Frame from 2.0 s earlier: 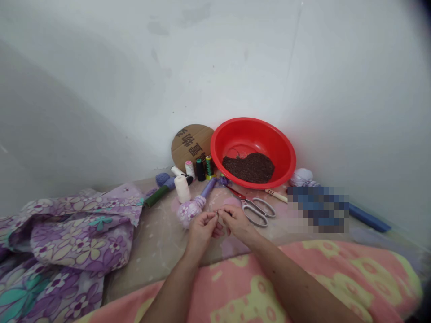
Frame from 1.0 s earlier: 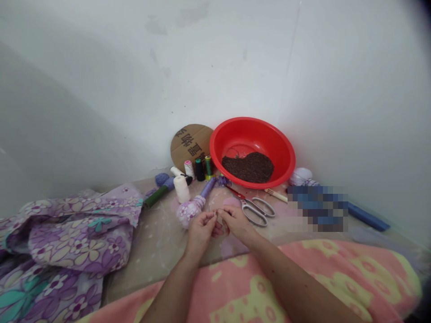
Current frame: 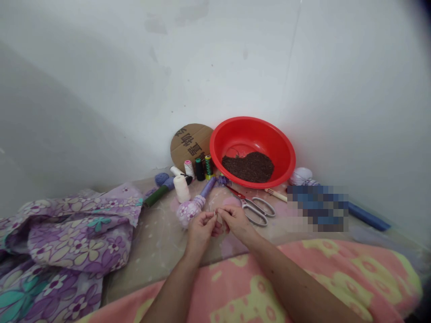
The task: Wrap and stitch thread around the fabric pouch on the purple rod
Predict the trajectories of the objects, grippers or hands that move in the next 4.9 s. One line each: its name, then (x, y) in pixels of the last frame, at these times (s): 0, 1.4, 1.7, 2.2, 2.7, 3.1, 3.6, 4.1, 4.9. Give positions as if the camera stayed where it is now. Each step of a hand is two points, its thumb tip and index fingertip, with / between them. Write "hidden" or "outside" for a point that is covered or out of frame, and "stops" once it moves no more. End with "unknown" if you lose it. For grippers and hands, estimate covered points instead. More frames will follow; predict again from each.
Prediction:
right hand: (219, 210)/(220, 220) (218, 210)/(221, 220) (218, 210)/(221, 220) (218, 210)/(223, 221) (218, 210)/(223, 220) (221, 210)/(216, 213) (218, 212)/(214, 213) (217, 216)/(215, 216) (221, 208)/(223, 214)

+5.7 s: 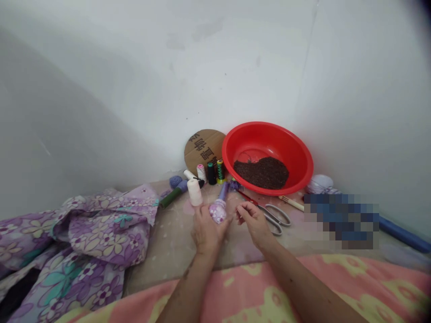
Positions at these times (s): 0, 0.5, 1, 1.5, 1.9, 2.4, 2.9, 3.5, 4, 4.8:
large white thread spool: (195, 192) (195, 192) (194, 189) (192, 191) (202, 203) (213, 217) (215, 222) (210, 224) (213, 219) (220, 206)
floral fabric pouch on purple rod: (218, 208) (233, 215) stops
left hand: (227, 216)/(211, 206) (191, 205)/(189, 203) (200, 193)/(188, 187) (198, 194)/(188, 188) (211, 205)/(199, 196) (216, 206)/(207, 201) (206, 203)/(204, 195) (192, 193)/(196, 194) (184, 184)/(189, 192) (153, 188)/(157, 197)
right hand: (237, 207)/(237, 213) (234, 210)/(232, 216) (234, 209)/(232, 214) (236, 208)/(235, 214) (234, 211)/(233, 218) (230, 226)/(228, 231) (227, 238)/(225, 241) (226, 241)/(224, 245) (225, 237)/(223, 241) (226, 226)/(225, 232)

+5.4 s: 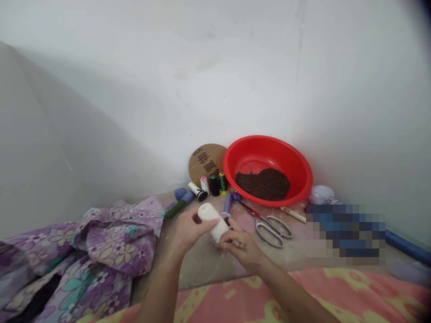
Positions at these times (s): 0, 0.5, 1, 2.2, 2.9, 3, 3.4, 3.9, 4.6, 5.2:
large white thread spool: (213, 222) (197, 214) stops
small blue needle threader: hidden (237, 214) (234, 217) (234, 223) hidden hidden hidden hidden hidden hidden
left hand: (215, 219)/(210, 216) (203, 210)/(192, 215) (176, 202)/(187, 198) (219, 228)/(214, 213) (221, 231)/(222, 220) (223, 234)/(225, 226) (226, 237)/(227, 242) (223, 230)/(224, 236) stops
right hand: (222, 242)/(221, 248) (234, 224)/(232, 230) (233, 224)/(231, 231) (235, 232)/(236, 239) (230, 236)/(229, 239) (230, 235)/(230, 239) (231, 236)/(230, 240) (233, 229)/(233, 233) (232, 228)/(232, 234) (231, 229)/(229, 234)

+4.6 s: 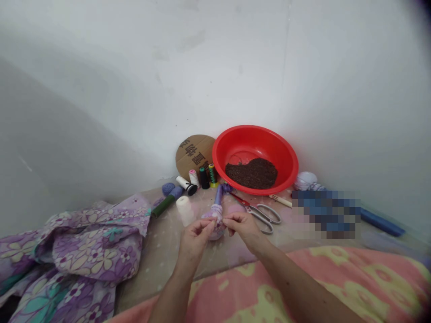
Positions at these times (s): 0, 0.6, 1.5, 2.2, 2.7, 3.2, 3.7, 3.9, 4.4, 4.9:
left hand: (215, 223)/(217, 226) (216, 224)/(217, 228) (217, 224)/(217, 228) (216, 224)/(217, 227) (216, 223)/(217, 224) (216, 224)/(216, 225) (211, 223)/(213, 224) (205, 221)/(207, 221) (192, 218)/(190, 218) (182, 218)/(178, 213)
right hand: (223, 220)/(223, 226) (222, 221)/(220, 226) (220, 224)/(217, 228) (220, 226)/(215, 229) (220, 229)/(214, 231) (220, 229)/(214, 231) (219, 232)/(213, 236) (220, 232)/(214, 237) (222, 226)/(218, 230) (224, 219)/(225, 226)

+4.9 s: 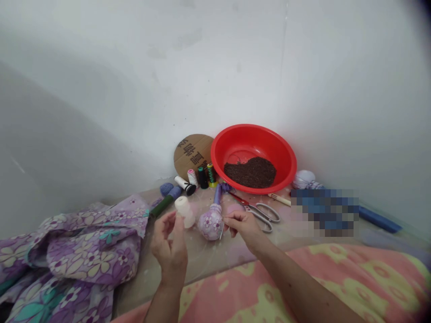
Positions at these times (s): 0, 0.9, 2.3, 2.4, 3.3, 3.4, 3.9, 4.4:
sewing needle: (222, 231) (220, 228) (196, 217) (198, 217) hidden hidden hidden hidden
left hand: (181, 219)/(177, 213) (221, 233)/(224, 236) (199, 221)/(199, 228) (201, 221)/(201, 229) (203, 223)/(203, 231) (203, 223)/(203, 232) (201, 229)/(200, 236) (207, 237)/(206, 244)
right hand: (223, 219)/(224, 226) (222, 223)/(222, 227) (254, 200)/(253, 199) (257, 199)/(255, 199) (265, 205)/(270, 206) (266, 205)/(272, 205) (228, 213)/(221, 213) (210, 231)/(210, 237)

